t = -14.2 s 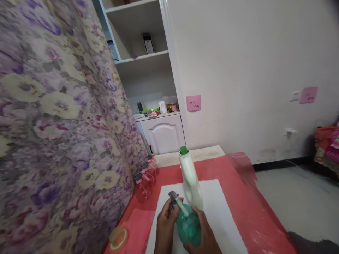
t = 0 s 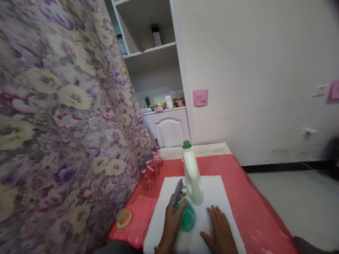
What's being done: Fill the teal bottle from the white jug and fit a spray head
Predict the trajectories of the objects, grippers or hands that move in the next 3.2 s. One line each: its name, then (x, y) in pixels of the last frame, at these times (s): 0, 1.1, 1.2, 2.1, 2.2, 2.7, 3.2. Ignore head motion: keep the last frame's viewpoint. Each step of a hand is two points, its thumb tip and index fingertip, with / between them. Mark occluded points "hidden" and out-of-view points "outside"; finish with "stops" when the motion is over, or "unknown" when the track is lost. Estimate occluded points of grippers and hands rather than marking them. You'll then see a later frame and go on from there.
gray and green spray head: (179, 192) (186, 191) (186, 191) (186, 191) (186, 191) (188, 192) (190, 197)
left hand: (186, 202)/(185, 194) (173, 223)/(171, 208) (173, 222)/(170, 207) (173, 209)/(172, 198) stops
right hand: (204, 231)/(208, 211) (211, 231)/(214, 214) (214, 231)/(216, 214) (205, 222)/(208, 204) (194, 229)/(201, 203) (185, 227)/(191, 200) (192, 236)/(192, 201)

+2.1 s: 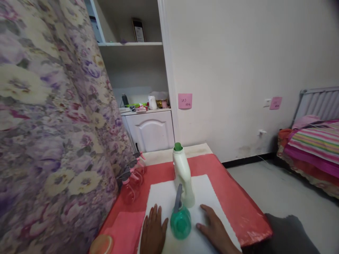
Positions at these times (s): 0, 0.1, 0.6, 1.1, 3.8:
teal plastic bottle: (181, 223) (181, 223) (181, 222) (186, 227) (193, 221)
gray and green spray head: (179, 198) (179, 198) (180, 197) (184, 202) (189, 200)
right hand: (200, 225)/(200, 206) (191, 236)/(194, 207) (182, 237)/(184, 205) (193, 244)/(187, 206) (193, 233)/(195, 201)

